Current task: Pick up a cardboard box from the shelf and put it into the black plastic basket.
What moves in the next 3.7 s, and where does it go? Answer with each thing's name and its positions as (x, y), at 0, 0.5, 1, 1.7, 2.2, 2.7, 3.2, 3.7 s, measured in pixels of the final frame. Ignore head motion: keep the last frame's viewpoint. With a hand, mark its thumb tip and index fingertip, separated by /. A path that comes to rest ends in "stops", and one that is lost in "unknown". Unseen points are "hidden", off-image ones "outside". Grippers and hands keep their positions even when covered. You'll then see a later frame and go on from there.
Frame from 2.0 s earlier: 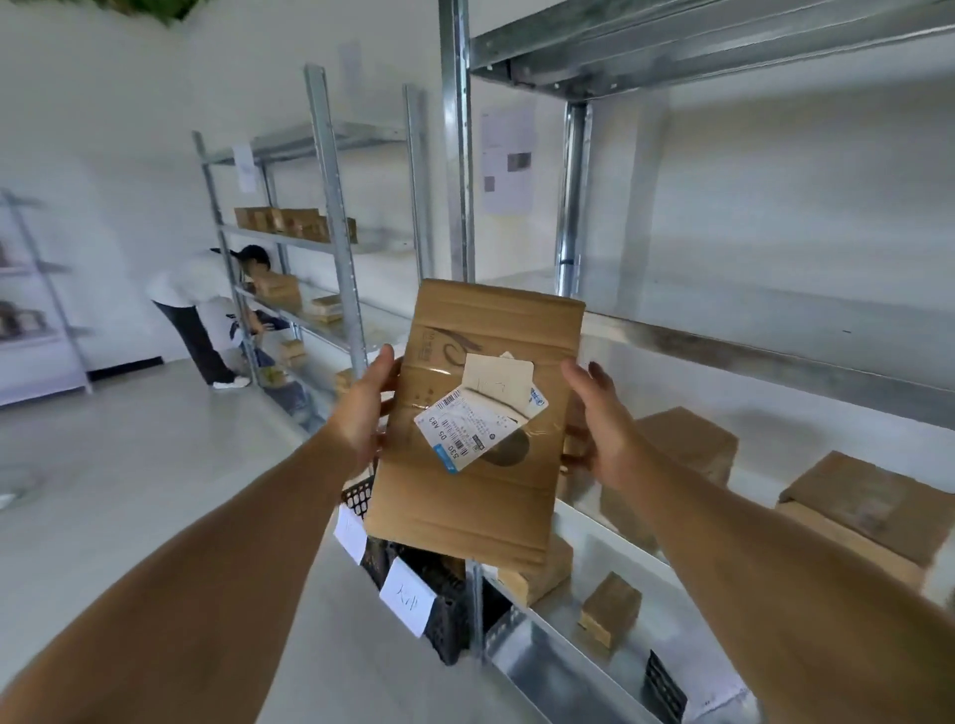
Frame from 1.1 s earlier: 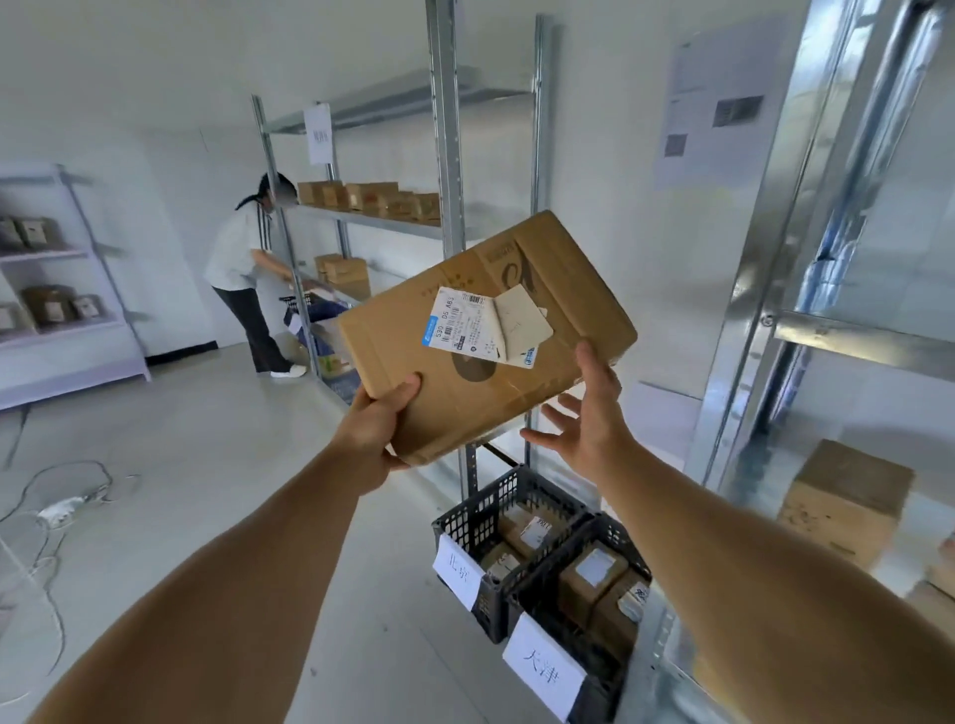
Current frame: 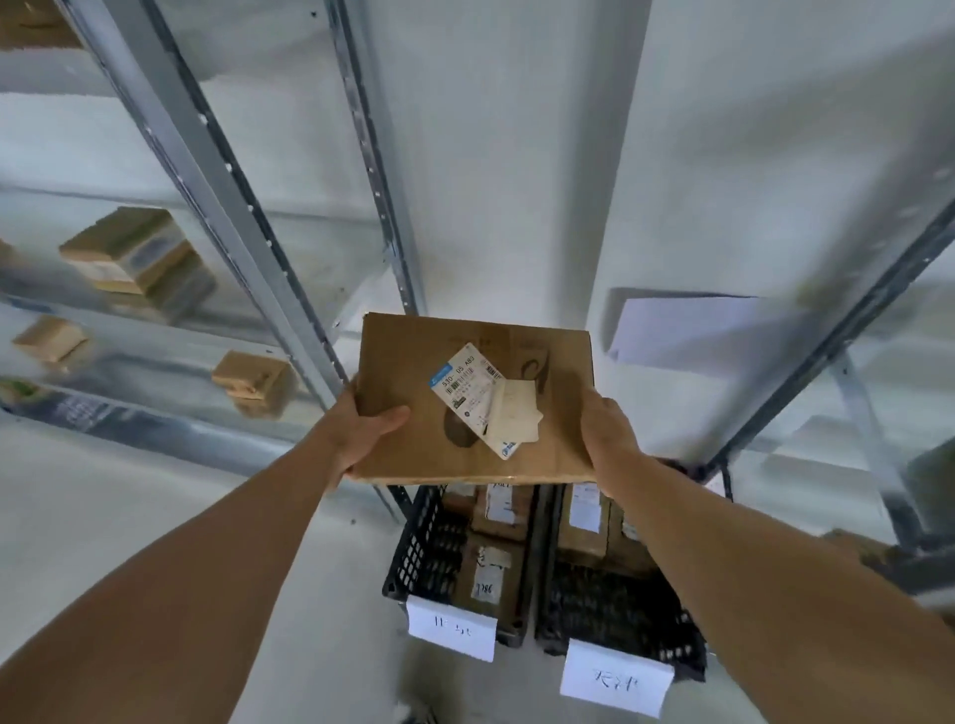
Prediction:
large flat cardboard box with peeling labels: (475, 400) (483, 419) (481, 466) (489, 473) stops
left hand: (414, 406)/(383, 381) (437, 396)/(428, 372) (443, 451)/(426, 443) (461, 451)/(448, 460) (463, 464)/(450, 453) (472, 486)/(457, 468) (467, 479)/(462, 463) (465, 417)/(457, 391)
right hand: (596, 385)/(588, 399) (568, 424)/(567, 442) (543, 466)/(550, 469) (529, 476)/(536, 486) (516, 476)/(531, 478) (516, 479)/(529, 476) (506, 479)/(518, 468) (496, 425)/(504, 411)

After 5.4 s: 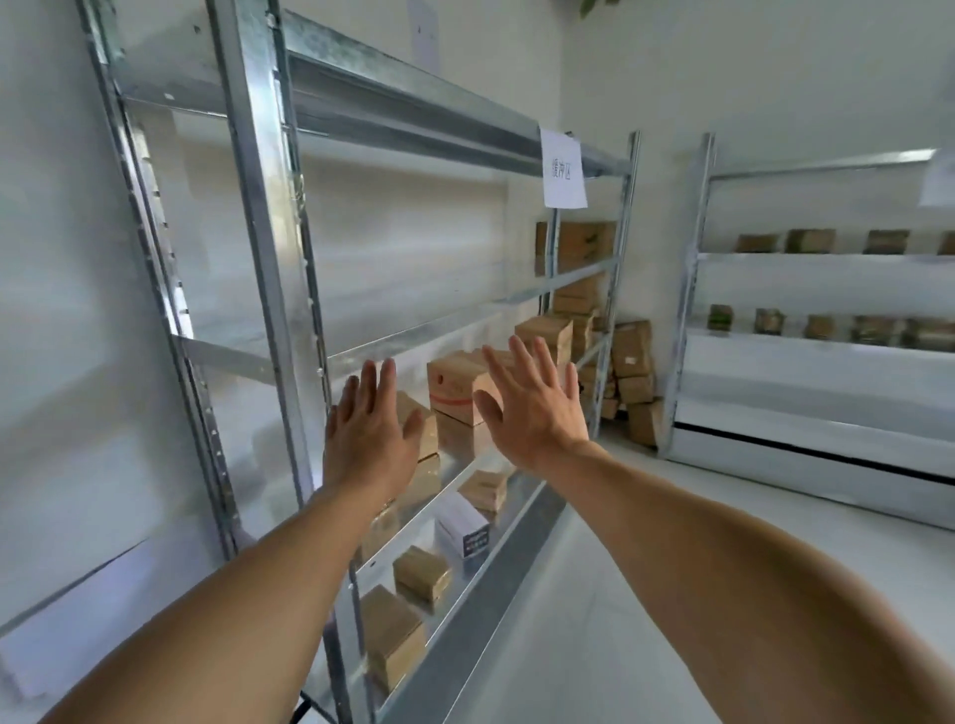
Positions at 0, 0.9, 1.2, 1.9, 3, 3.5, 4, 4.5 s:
small cardboard box marked 8584: (373, 515) (374, 459) (364, 476) (400, 436) (433, 411) (440, 455) (391, 633) outside
left hand: (418, 403)/(385, 354) (372, 441)/(351, 460) (341, 440)/(336, 481) (375, 427)/(394, 432) (414, 391)/(415, 402) (420, 444)/(421, 452) (337, 636)/(351, 645) outside
right hand: (479, 385)/(486, 340) (411, 426)/(411, 440) (379, 429)/(376, 452) (425, 394)/(426, 418) (448, 374)/(439, 401) (450, 410)/(439, 440) (393, 540)/(386, 586) (228, 691)/outside

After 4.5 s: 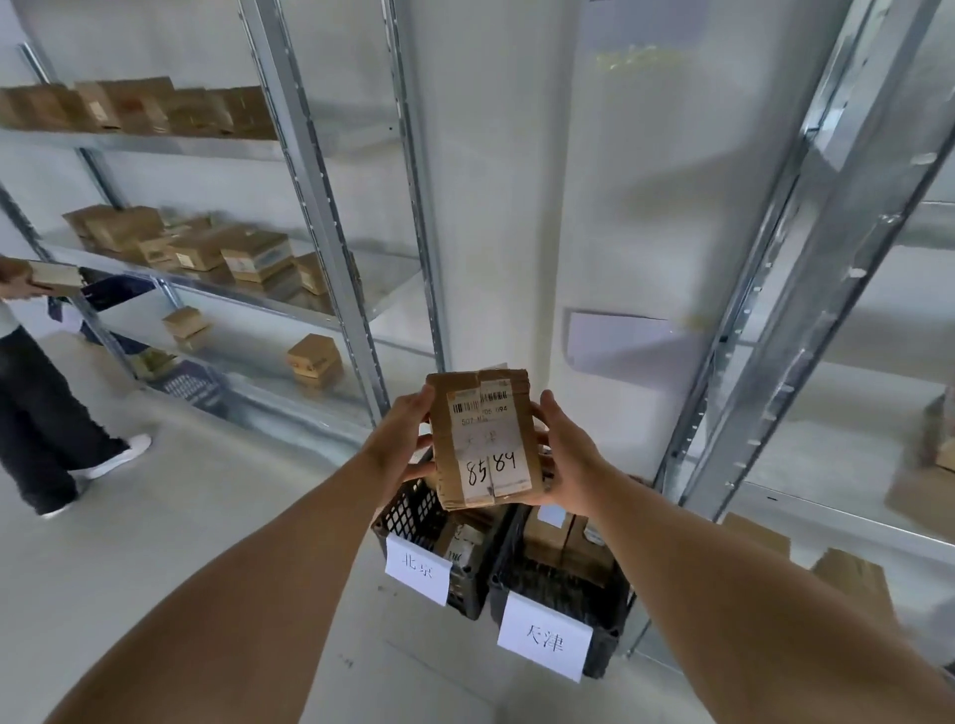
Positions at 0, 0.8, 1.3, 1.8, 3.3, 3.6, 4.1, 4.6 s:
small cardboard box marked 8584: (485, 439) (524, 432) (543, 517) (536, 561) (537, 549) (531, 542) stops
left hand: (429, 383)/(446, 401) (512, 408)/(517, 422) (539, 494)/(529, 512) (534, 542)/(524, 545) (539, 532)/(534, 537) (541, 480)/(531, 474) (546, 342)/(532, 316) (507, 266)/(496, 227)
right hand: (545, 400)/(517, 418) (569, 433)/(550, 446) (570, 515)/(553, 528) (562, 552)/(552, 566) (555, 539)/(559, 550) (558, 488)/(565, 490) (566, 350)/(580, 337) (537, 268)/(567, 235)

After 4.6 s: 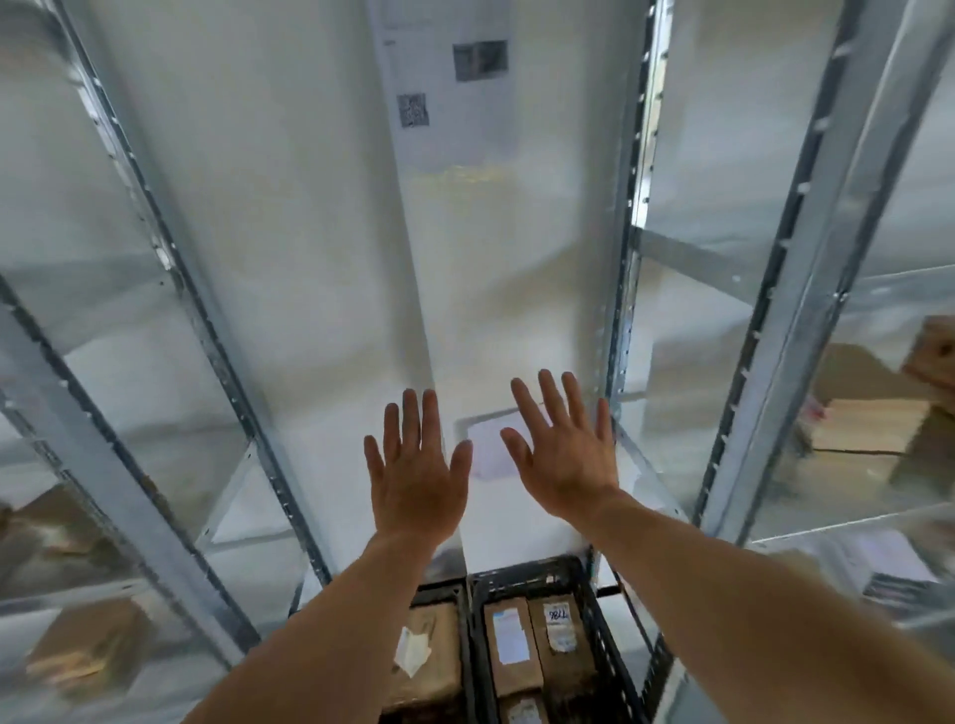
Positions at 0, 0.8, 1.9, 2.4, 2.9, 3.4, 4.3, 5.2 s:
plain cardboard box with long white barcode label: (867, 399) (867, 399) (918, 387) (907, 395) outside outside outside outside
left hand: (462, 435)/(424, 388) outside/(930, 393) (872, 363)/(845, 385) (860, 353)/(847, 385) (927, 371)/(928, 396) outside outside (946, 696)/(908, 684)
right hand: (505, 426)/(518, 372) outside outside outside/(942, 378) outside outside outside outside

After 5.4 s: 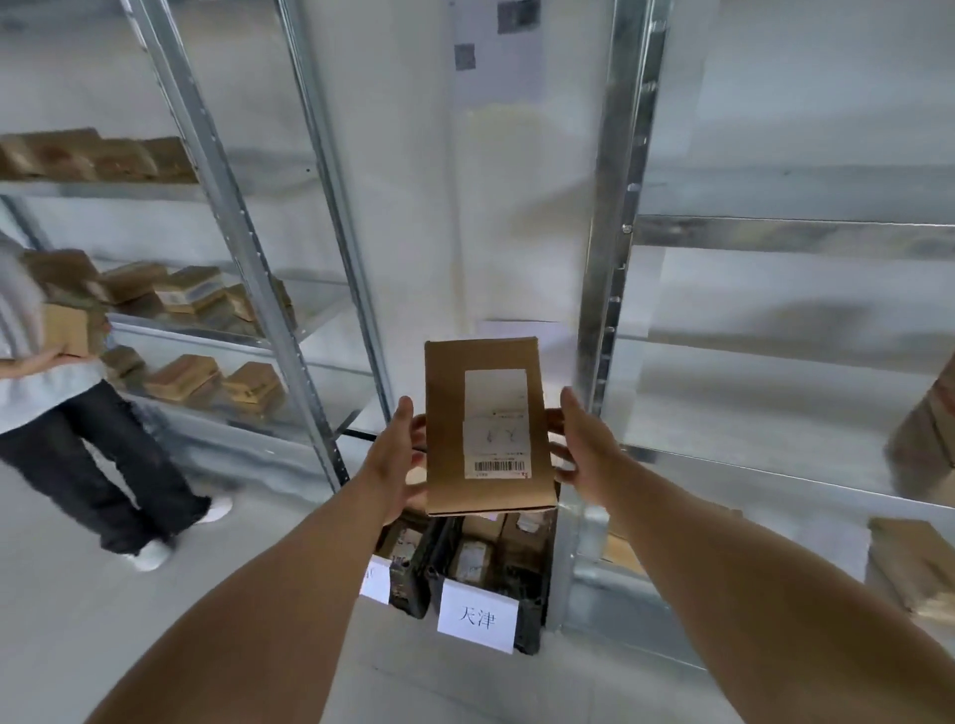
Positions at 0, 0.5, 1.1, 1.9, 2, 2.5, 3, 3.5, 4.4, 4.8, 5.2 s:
plain cardboard box with long white barcode label: (488, 425) (445, 404) (481, 500) (507, 569) (506, 570) (508, 578) (510, 576) (509, 575) (506, 587) stops
left hand: (407, 398)/(442, 422) (397, 378)/(420, 395) (454, 469)/(464, 487) (490, 536)/(490, 552) (492, 535)/(491, 554) (493, 537)/(487, 549) (492, 537)/(487, 547) (493, 535)/(486, 546) (491, 554)/(482, 558) (499, 555)/(495, 570) (502, 545)/(490, 564)
right hand: (562, 391)/(533, 422) (503, 385)/(479, 409) (513, 479)/(503, 498) (524, 542)/(531, 570) (520, 542)/(529, 570) (522, 544)/(533, 572) (522, 539)/(535, 563) (519, 538)/(530, 567) (526, 557)/(535, 573) (528, 559)/(535, 579) (525, 549)/(526, 573)

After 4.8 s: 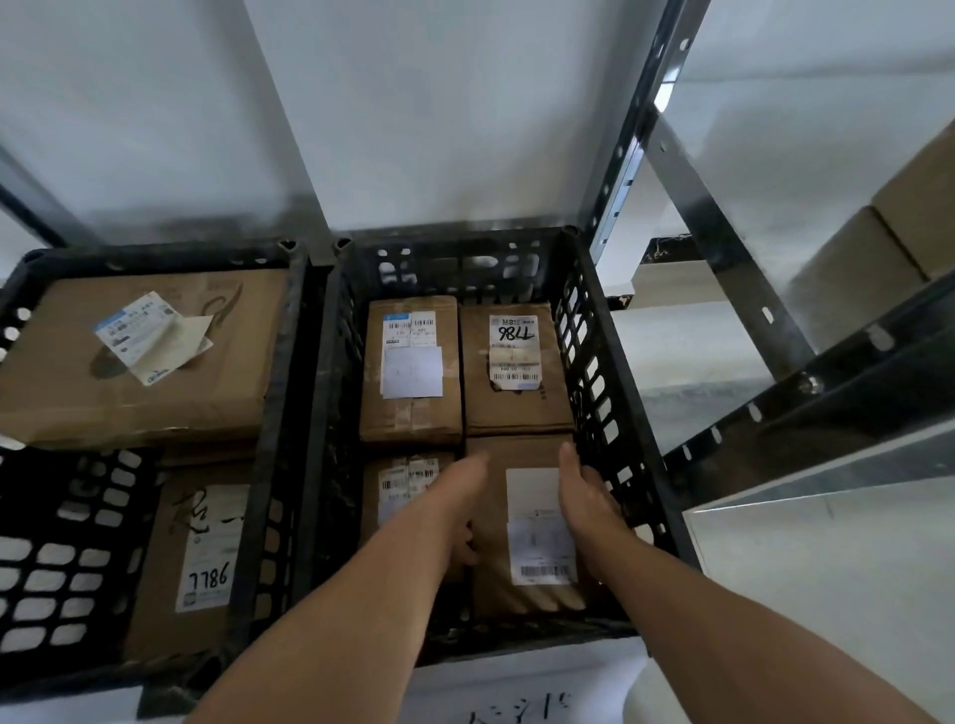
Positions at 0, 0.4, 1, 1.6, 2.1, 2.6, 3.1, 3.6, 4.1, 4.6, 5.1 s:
left hand: (496, 460)/(488, 490) (494, 433)/(467, 479) (443, 352)/(431, 410) unknown
right hand: (569, 440)/(576, 468) (556, 422)/(548, 462) (526, 423)/(521, 466) unknown

